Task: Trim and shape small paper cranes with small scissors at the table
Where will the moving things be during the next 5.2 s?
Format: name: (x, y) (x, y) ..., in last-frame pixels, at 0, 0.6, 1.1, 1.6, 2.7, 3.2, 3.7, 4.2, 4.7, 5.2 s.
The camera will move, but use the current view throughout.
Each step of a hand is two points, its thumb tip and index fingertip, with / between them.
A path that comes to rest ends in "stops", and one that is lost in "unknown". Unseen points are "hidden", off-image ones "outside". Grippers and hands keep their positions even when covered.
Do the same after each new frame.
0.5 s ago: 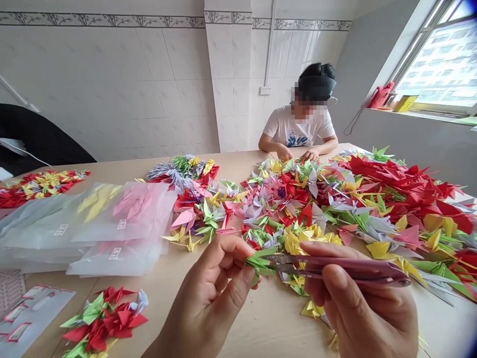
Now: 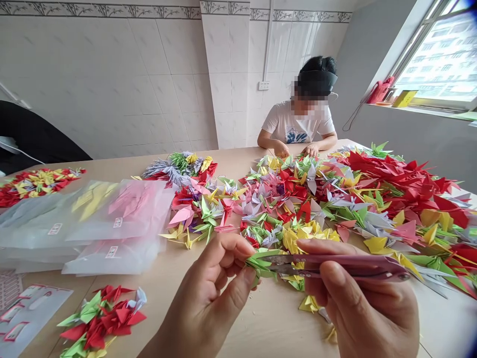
pink thread snips: (335, 266) (322, 259) (303, 238) (313, 253) (257, 253) (255, 261) (267, 274) (268, 274) (258, 254) (258, 253)
small green paper crane: (261, 262) (261, 262) (260, 266) (243, 248) (234, 227) (233, 226) (233, 235) (234, 234) (233, 229) (233, 229)
left hand: (252, 269)/(250, 261) (252, 269)/(253, 261) (249, 266)/(251, 259) (234, 254)/(228, 250) (231, 238)/(228, 229) (229, 241)/(224, 239) (231, 245)/(220, 248) (233, 245)/(224, 248) (228, 244)/(224, 237) (228, 246)/(224, 247)
right hand: (322, 266)/(311, 252) (310, 254)/(298, 248) (310, 225)/(290, 223) unknown

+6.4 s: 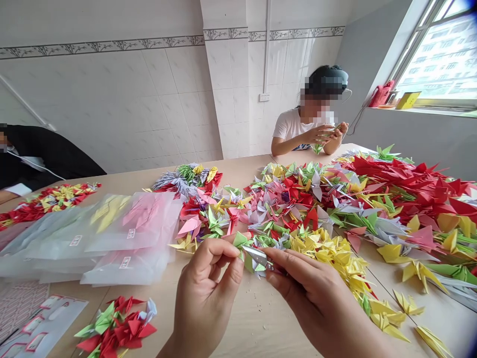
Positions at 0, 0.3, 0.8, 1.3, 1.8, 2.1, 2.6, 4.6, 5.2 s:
pink thread snips: (266, 261) (266, 260) (268, 260) (269, 258) (269, 259) (315, 240) (421, 255) outside outside
small green paper crane: (241, 242) (242, 242) (242, 242) (242, 241) (243, 241) (243, 243) (266, 267) (159, 332) (159, 332)
left hand: (239, 257)/(236, 259) (239, 258)/(237, 259) (239, 257)/(235, 256) (239, 255)/(236, 255) (239, 256)/(238, 256) (240, 257)/(237, 255) (258, 281)/(257, 275) (226, 357)/(230, 324) (271, 274)/(273, 262)
right hand: (271, 275)/(257, 261) (271, 275)/(257, 262) (275, 272)/(258, 251) (276, 271)/(258, 246) (274, 271)/(258, 249) (313, 259)/(306, 227) (427, 256)/(388, 235) outside outside

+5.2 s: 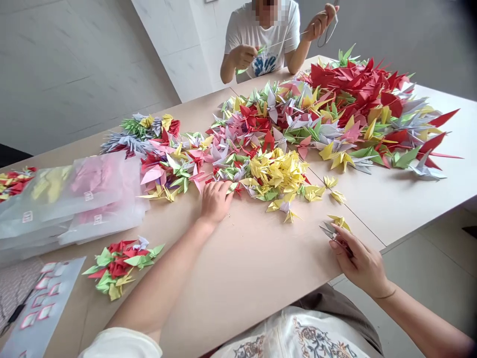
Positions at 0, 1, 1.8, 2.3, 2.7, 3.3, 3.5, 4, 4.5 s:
pink thread snips: (338, 240) (225, 203) (239, 195) stops
small green paper crane: (233, 186) (219, 189) (226, 189) (228, 189) stops
left hand: (232, 193)/(234, 184) (214, 188)/(215, 191) (221, 189)/(221, 185) unknown
right hand: (336, 243)/(331, 227) (224, 205)/(225, 205) (236, 197)/(236, 199) stops

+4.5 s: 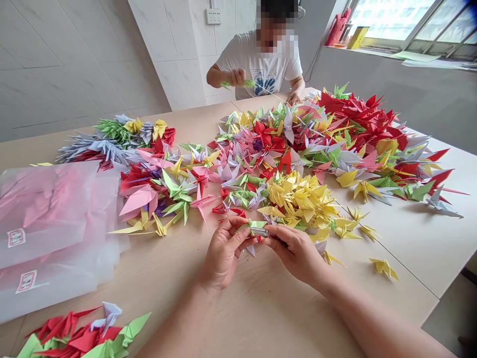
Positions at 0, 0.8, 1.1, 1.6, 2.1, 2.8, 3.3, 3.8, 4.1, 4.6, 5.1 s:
pink thread snips: (268, 234) (268, 234) (268, 234) (267, 234) (276, 224) (285, 231) (277, 230) (276, 230) (275, 230) (275, 229) (279, 266)
small green paper crane: (256, 226) (255, 225) (255, 225) (256, 226) (211, 215) (178, 237) stops
small lavender paper crane: (250, 249) (250, 249) (250, 249) (250, 249) (250, 249) (248, 239) (253, 235) (257, 239) (258, 238) (258, 238) (240, 244)
left hand: (249, 228)/(246, 223) (248, 227)/(245, 222) (248, 228)/(245, 223) (247, 227)/(245, 223) (222, 226)/(213, 208) (252, 236)/(256, 228) (247, 227)/(247, 225) (256, 234)/(257, 230) (253, 233)/(251, 229) (252, 233)/(246, 227) (260, 240)/(261, 240)
right hand: (266, 238)/(263, 239) (266, 238)/(261, 234) (266, 239)/(261, 235) (266, 240)/(260, 235) (273, 226)/(267, 218) (281, 218)/(263, 224) (263, 239)/(267, 244) (265, 236)/(278, 246) (264, 236)/(272, 246) (264, 236)/(270, 246) (268, 266)/(262, 267)

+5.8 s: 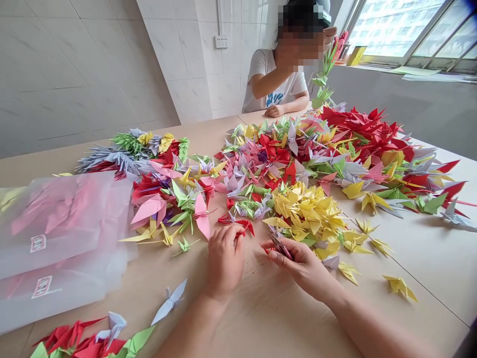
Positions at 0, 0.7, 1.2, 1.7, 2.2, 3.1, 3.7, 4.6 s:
pink thread snips: (280, 246) (281, 250) (282, 244) (282, 242) (280, 248) (282, 238) (281, 237) (277, 264)
small red paper crane: (267, 250) (263, 248) (263, 244) (268, 246) (263, 245) (269, 243) (270, 245) (252, 228)
left hand: (241, 237)/(247, 232) (261, 243)/(264, 238) (267, 249)/(269, 239) (264, 246)/(265, 233) (268, 250)/(264, 237) (271, 251)/(267, 239) (272, 254)/(272, 244) (253, 238)/(248, 237)
right hand: (269, 252)/(262, 251) (268, 250)/(264, 247) (270, 245)/(272, 250) (272, 243)/(272, 251) (270, 247)/(272, 255) (271, 239)/(274, 250) (271, 241)/(274, 252) (270, 255)/(268, 270)

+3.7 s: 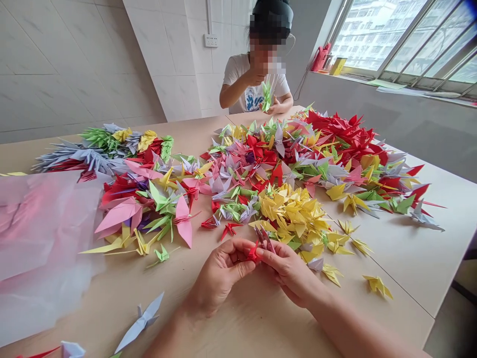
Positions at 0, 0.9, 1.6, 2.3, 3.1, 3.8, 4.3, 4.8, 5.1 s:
pink thread snips: (266, 243) (261, 273) (262, 274) (262, 274) (252, 259) (253, 259) (252, 256) (253, 256) (255, 252)
small red paper crane: (253, 254) (235, 236) (237, 239) (237, 240) (239, 242) stops
left hand: (257, 262)/(256, 251) (237, 245)/(232, 244) (236, 246)/(236, 247) (237, 246)/(235, 247) (237, 246)/(236, 246) (238, 247)/(236, 247) (238, 248)/(236, 250) (239, 248)/(237, 250) (242, 247)/(237, 243)
right hand: (256, 248)/(259, 259) (254, 263)/(252, 280) (255, 257)/(251, 276) (254, 258)/(254, 277) (249, 262)/(261, 280) (250, 262)/(259, 279) (248, 261)/(260, 279) (250, 259)/(257, 276) (253, 258)/(255, 269)

